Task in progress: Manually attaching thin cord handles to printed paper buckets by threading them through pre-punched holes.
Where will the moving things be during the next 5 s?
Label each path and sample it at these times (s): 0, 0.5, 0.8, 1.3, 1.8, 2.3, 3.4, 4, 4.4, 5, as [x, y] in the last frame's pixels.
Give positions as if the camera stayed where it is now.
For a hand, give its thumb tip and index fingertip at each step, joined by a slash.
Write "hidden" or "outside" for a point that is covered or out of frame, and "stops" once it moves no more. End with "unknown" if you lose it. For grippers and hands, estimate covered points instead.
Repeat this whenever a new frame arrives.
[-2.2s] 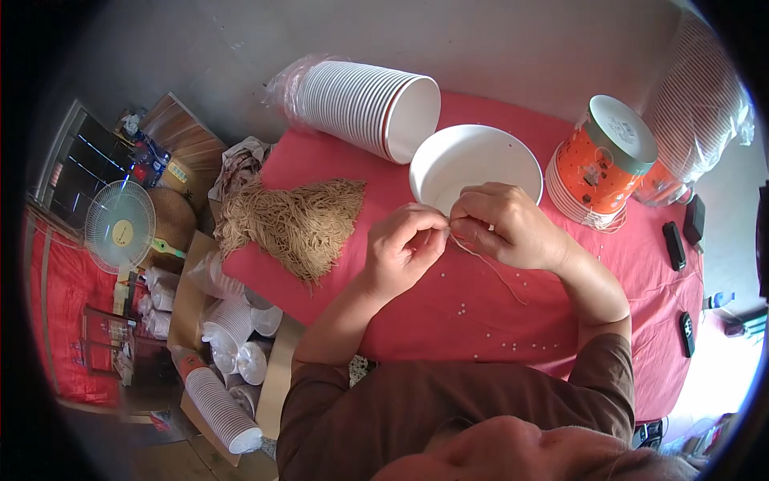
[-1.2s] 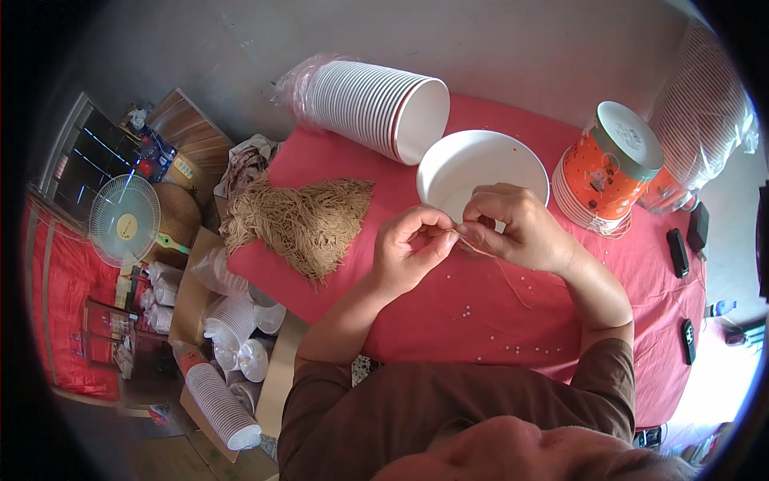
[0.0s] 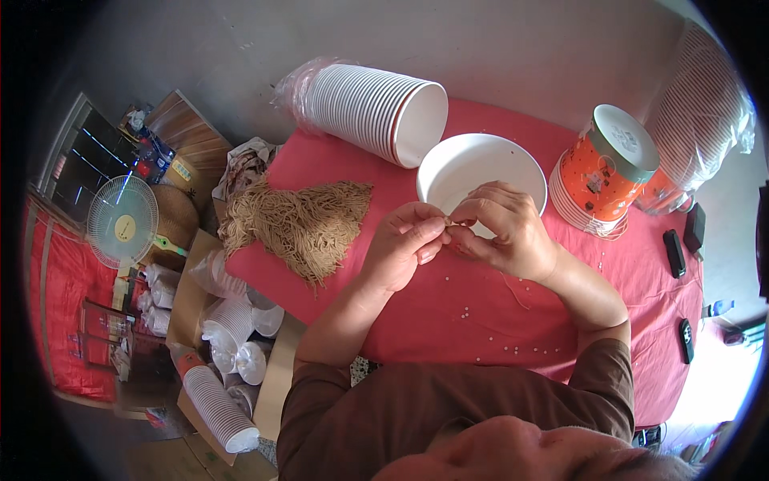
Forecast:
thin tan cord: [458, 224] [501, 277] [501, 275] [483, 265] [456, 222] [484, 252] [505, 273] [464, 216] [482, 202] [497, 193]
left hand: [433, 220]/[439, 218] [438, 226]/[442, 220] [439, 225]/[442, 215] [441, 222]/[440, 215] [444, 222]/[442, 212] [437, 216]/[435, 212] [449, 223]/[445, 216] [452, 223]/[453, 215] [442, 219]/[441, 216] [433, 221]/[435, 208]
right hand: [457, 232]/[462, 221] [458, 230]/[462, 219] [461, 230]/[466, 219] [462, 232]/[465, 219] [468, 227]/[471, 216] [476, 225]/[481, 214] [468, 233]/[472, 218] [484, 234]/[481, 218] [513, 200]/[518, 194] [532, 174]/[542, 170]

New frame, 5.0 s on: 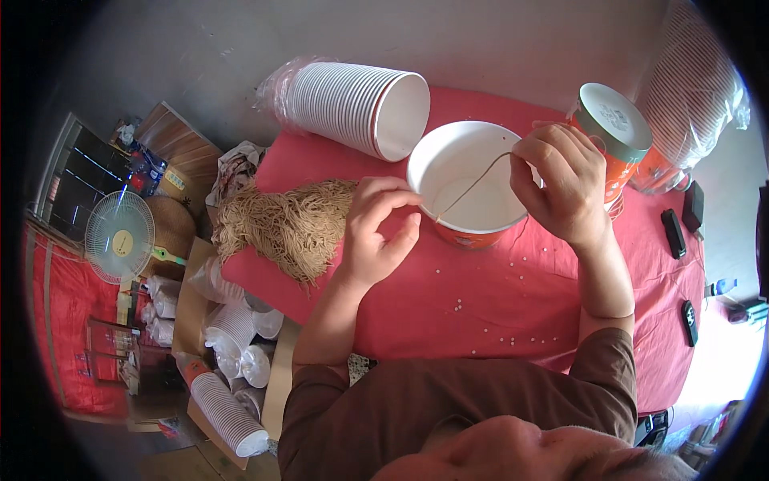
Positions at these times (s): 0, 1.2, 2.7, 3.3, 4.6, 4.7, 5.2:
orange printed paper bucket: [469, 183] [479, 152] [463, 151] [470, 154] [495, 146] stops
thin tan cord: [478, 182] [492, 151] [458, 150] [464, 149] [496, 139] [495, 143] [509, 142]
left hand: [416, 215]/[416, 201] [450, 168]/[463, 170] [456, 207]/[453, 203] [457, 207]/[457, 195] [450, 198]/[455, 184] [447, 194]/[453, 180] [454, 197]/[448, 188]
right hand: [513, 160]/[523, 155] [536, 188]/[522, 175] [472, 210]/[471, 196] [493, 185]/[498, 180] [481, 209]/[480, 201] [481, 218]/[478, 204] [470, 205]/[467, 189]

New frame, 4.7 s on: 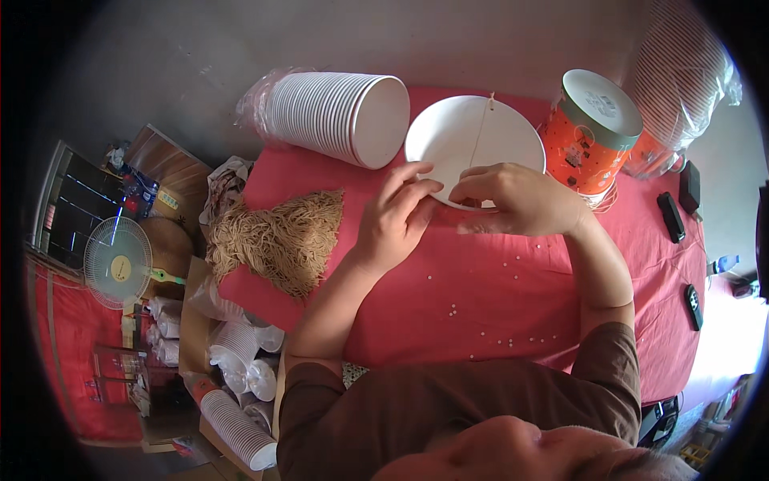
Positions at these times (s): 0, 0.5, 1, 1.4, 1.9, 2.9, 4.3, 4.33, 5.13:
orange printed paper bucket: [473, 150] [478, 149] [461, 137] stops
thin tan cord: [476, 143] [492, 140] [456, 183] [458, 179] [448, 179] [452, 172] [447, 185] stops
left hand: [431, 200]/[436, 185] [439, 202]/[432, 193] [406, 180]/[401, 176] [416, 165]/[415, 154] [436, 176]/[434, 159] [435, 176]/[439, 173] [437, 188]/[440, 181] stops
right hand: [467, 223]/[463, 208] [455, 210]/[452, 193] [472, 176]/[474, 172] [476, 175]/[468, 159] [463, 178]/[459, 171] [469, 159]/[462, 143] [454, 179]/[458, 171] [454, 179]/[458, 172] [455, 183]/[454, 180]

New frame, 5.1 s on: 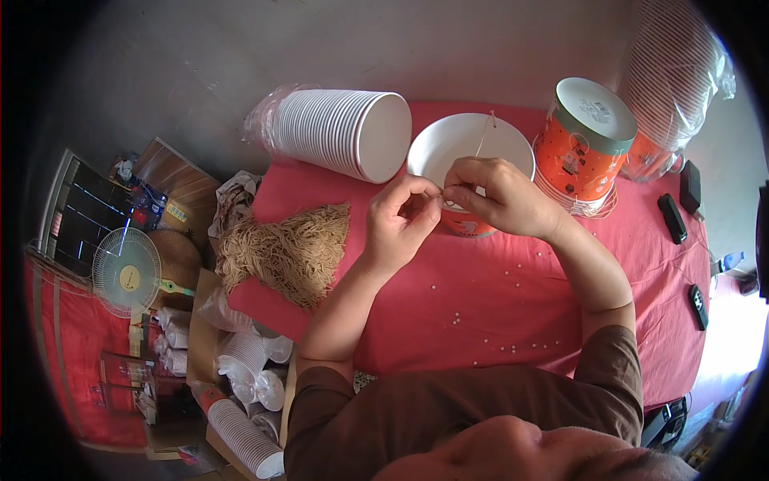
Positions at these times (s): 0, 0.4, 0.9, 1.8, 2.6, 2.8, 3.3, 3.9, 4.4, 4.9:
orange printed paper bucket: [460, 152] [460, 152] [460, 152] [460, 152] [460, 152] [460, 152] [460, 152] [460, 152] [460, 152] [452, 189]
thin tan cord: [445, 197] [443, 196] [437, 201] [439, 190] [446, 193] [443, 197] [441, 199] [464, 174] [466, 175] [474, 169]
left hand: [437, 198]/[436, 195] [438, 200]/[436, 193] [426, 194]/[429, 192] [429, 195]/[430, 193] [418, 190]/[417, 186] [437, 204]/[433, 192] [430, 206]/[429, 198] [428, 215]/[424, 208] [425, 220]/[421, 212] [425, 211]/[417, 199]
right hand: [453, 195]/[453, 192] [450, 197]/[453, 193] [446, 206]/[444, 194] [454, 191]/[455, 186] [465, 190]/[463, 182] [458, 203]/[459, 192] [462, 199]/[459, 190] [495, 149]/[501, 145] [498, 143]/[504, 140] [511, 160]/[509, 156]

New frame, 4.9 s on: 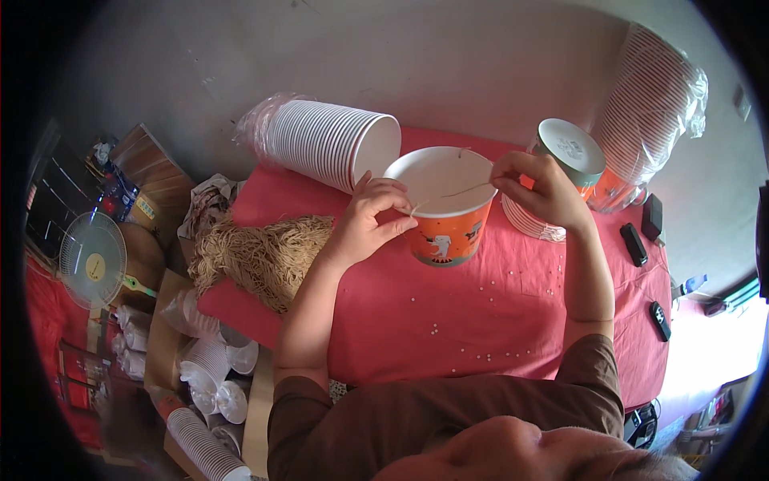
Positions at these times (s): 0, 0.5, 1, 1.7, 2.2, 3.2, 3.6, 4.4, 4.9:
orange printed paper bucket: [445, 207] [456, 225] [486, 190] [584, 130] [563, 165] [560, 173] stops
thin tan cord: [459, 192] [448, 197] [422, 146] [560, 182] [541, 209] [539, 218] stops
left hand: [414, 226]/[408, 214] [409, 202]/[406, 194] [397, 188]/[400, 179] [419, 225]/[420, 219] [419, 225]/[419, 219] [418, 226]/[419, 220] [417, 226]/[417, 221] [397, 201]/[399, 191] [356, 174]/[330, 147]
right hand: [498, 185]/[497, 181] [503, 266]/[490, 224] [539, 217]/[532, 160] [642, 98]/[627, 107] [609, 129]/[602, 150] [603, 144]/[593, 161] [603, 143]/[598, 152] [420, 190]/[417, 172] [360, 189]/[356, 183]

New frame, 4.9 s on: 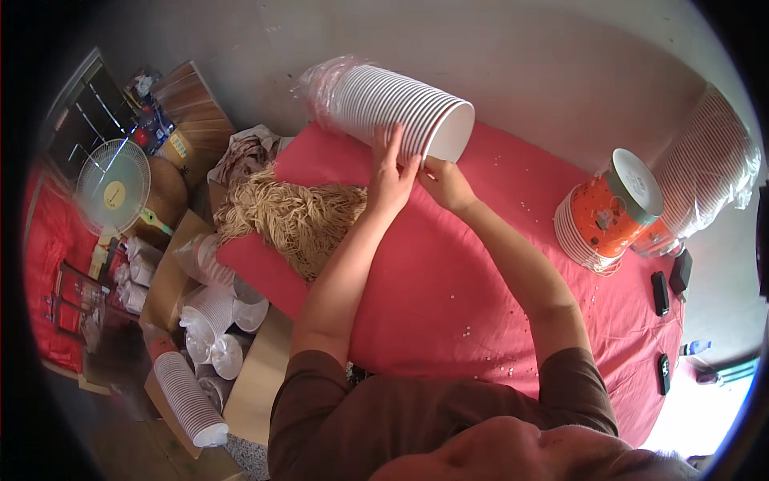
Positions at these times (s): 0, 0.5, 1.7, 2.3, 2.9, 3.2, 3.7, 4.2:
orange printed paper bucket: [448, 135] [475, 141] [510, 210] [498, 209] [487, 216] [488, 218] [496, 223] [501, 234]
left hand: [419, 157]/[398, 122] [429, 157]/[407, 119] [465, 237]/[467, 222] [444, 180]/[443, 161] [436, 180]/[441, 166] [436, 183]/[441, 167] [446, 187]/[449, 172] [451, 198]/[458, 184]
right hand: [417, 173]/[414, 166] [476, 187]/[480, 184] [538, 250]/[538, 244] [516, 258]/[517, 254] [503, 280]/[508, 279] [504, 281]/[508, 281] [503, 298]/[509, 280] [517, 270]/[522, 251]

